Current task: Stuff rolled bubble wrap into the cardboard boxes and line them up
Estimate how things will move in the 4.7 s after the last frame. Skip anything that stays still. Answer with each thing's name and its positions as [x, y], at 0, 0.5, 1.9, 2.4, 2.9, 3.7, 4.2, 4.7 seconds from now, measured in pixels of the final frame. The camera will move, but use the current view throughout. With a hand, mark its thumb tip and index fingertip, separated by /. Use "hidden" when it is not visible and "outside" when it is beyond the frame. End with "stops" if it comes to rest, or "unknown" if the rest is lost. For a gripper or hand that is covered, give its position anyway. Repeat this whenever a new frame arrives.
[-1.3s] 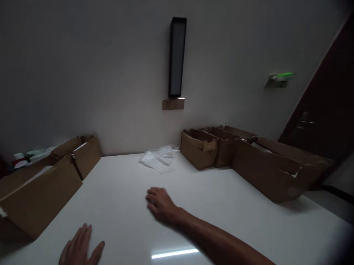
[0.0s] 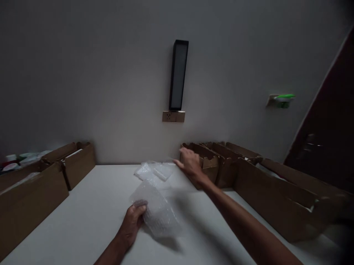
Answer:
small cardboard box with red packets: [201, 162] [195, 194] [152, 210] [150, 185] [148, 188] stops
bubble wrap sheet: [156, 210] [143, 215] [100, 257] [112, 215] outside outside outside outside
left hand: [147, 207]/[148, 205] [135, 207]/[136, 201] [123, 209]/[122, 209] [118, 198]/[115, 202] outside/[109, 256] outside outside/[147, 263] outside/[143, 260]
right hand: [175, 162]/[177, 154] [213, 200]/[208, 203] [181, 246]/[178, 224] [174, 214]/[173, 206] outside outside/[147, 252] [166, 233]/[164, 227] outside/[172, 262]

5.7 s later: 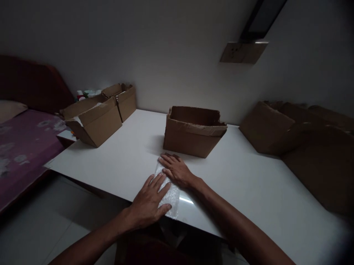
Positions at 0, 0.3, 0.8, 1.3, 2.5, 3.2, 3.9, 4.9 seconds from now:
small cardboard box with red packets: [194, 132] [194, 132] [194, 132] [194, 132] [194, 132] [198, 133] [195, 130] [215, 134]
bubble wrap sheet: [168, 188] [165, 186] [167, 183] [165, 181] [185, 196] [264, 114] [188, 130] [214, 129]
left hand: [167, 206]/[171, 185] [144, 213]/[157, 198] [155, 197]/[157, 200] [158, 194]/[162, 180] [180, 192]/[177, 182] [176, 136]/[182, 136] [176, 140]/[183, 140] [191, 141]/[186, 127]
right hand: [162, 167]/[158, 158] [172, 203]/[167, 177] [178, 193]/[174, 201] [174, 195]/[165, 191] [190, 204]/[183, 180] [249, 120]/[251, 113] [190, 131]/[192, 131] [228, 147]/[226, 143]

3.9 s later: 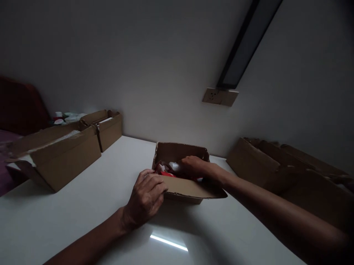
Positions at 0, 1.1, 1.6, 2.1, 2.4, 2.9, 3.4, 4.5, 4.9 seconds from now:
small cardboard box with red packets: [184, 175] [206, 179] [152, 170] [124, 137] [120, 133] [122, 137] stops
cardboard box with red snack bags: [254, 162] [254, 162] [254, 162] [254, 162] [254, 162] [254, 162] [261, 164] [174, 196] [162, 169]
bubble wrap sheet: [175, 166] [203, 170] [152, 159] [126, 130] [123, 126] hidden hidden hidden hidden
left hand: [160, 188]/[169, 189] [179, 186]/[173, 165] [135, 192]/[125, 171] [126, 163]/[118, 152] [125, 161]/[119, 152] [134, 182]/[132, 172] [199, 231]/[194, 208] [162, 219]/[150, 194] [160, 186]/[149, 175]
right hand: [178, 168]/[180, 167] [221, 195]/[217, 185] [172, 169]/[171, 157] unknown

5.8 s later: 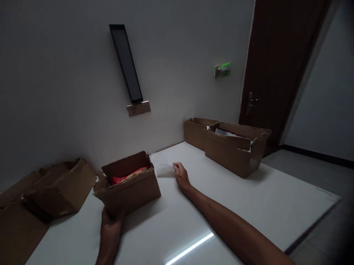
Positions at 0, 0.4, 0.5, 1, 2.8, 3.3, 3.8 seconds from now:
cardboard box with red snack bags: [127, 185] [131, 183] [131, 183] [129, 183] hidden hidden [107, 207]
bubble wrap sheet: hidden hidden hidden hidden [152, 166] [147, 169] [150, 184]
folded bubble wrap piece: [165, 169] [167, 173] [167, 173] [164, 173] [170, 166] [166, 159] [166, 159]
right hand: [175, 163]/[172, 165] [176, 167]/[175, 166] [174, 168]/[174, 166] [166, 179]/[166, 168] [162, 184]/[161, 182] [151, 177]/[147, 172] [161, 187]/[157, 189]

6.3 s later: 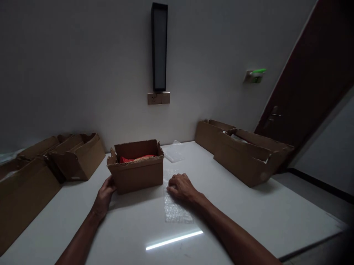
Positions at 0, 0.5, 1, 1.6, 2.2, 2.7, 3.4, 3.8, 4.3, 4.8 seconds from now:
cardboard box with red snack bags: [137, 167] [137, 166] [137, 166] [138, 162] stops
bubble wrap sheet: [177, 200] [180, 208] [179, 209] [179, 209] [179, 209] [179, 209] [179, 209] [179, 209] [179, 209] [172, 198]
left hand: [117, 185]/[117, 173] [120, 185]/[118, 175] [123, 184]/[120, 179] [122, 184]/[119, 180] [122, 186]/[119, 181] [120, 184]/[117, 178] [121, 187]/[118, 180] [119, 192]/[116, 181] [117, 190]/[117, 181] [119, 192]/[122, 190]
right hand: [169, 189]/[169, 189] [169, 185]/[166, 174] [167, 186]/[163, 181] [170, 183]/[167, 177] [175, 182]/[172, 183] [166, 190]/[160, 176] [170, 182]/[167, 174] [173, 181]/[170, 173] [174, 178]/[171, 173] [187, 223]/[179, 213]

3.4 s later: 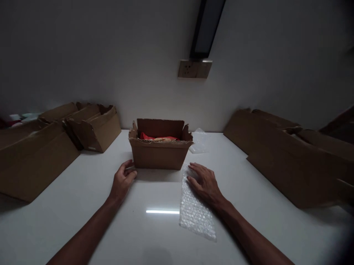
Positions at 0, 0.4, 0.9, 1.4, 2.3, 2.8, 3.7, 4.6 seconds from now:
bubble wrap sheet: [197, 206] [197, 206] [197, 206] [190, 194] [191, 216] [189, 214] [186, 227] [183, 221]
left hand: [136, 170]/[133, 161] [133, 174]/[131, 162] [131, 173]/[132, 163] [133, 175]/[137, 173] [181, 234]/[182, 207] [182, 234]/[184, 206] [177, 248]/[181, 225] [174, 258]/[190, 244]
right hand: [190, 177]/[188, 166] [194, 176]/[192, 166] [196, 172]/[193, 166] [209, 231]/[200, 215] [233, 258]/[225, 242] [205, 264]/[195, 247] outside/[218, 260] [206, 260]/[191, 247]

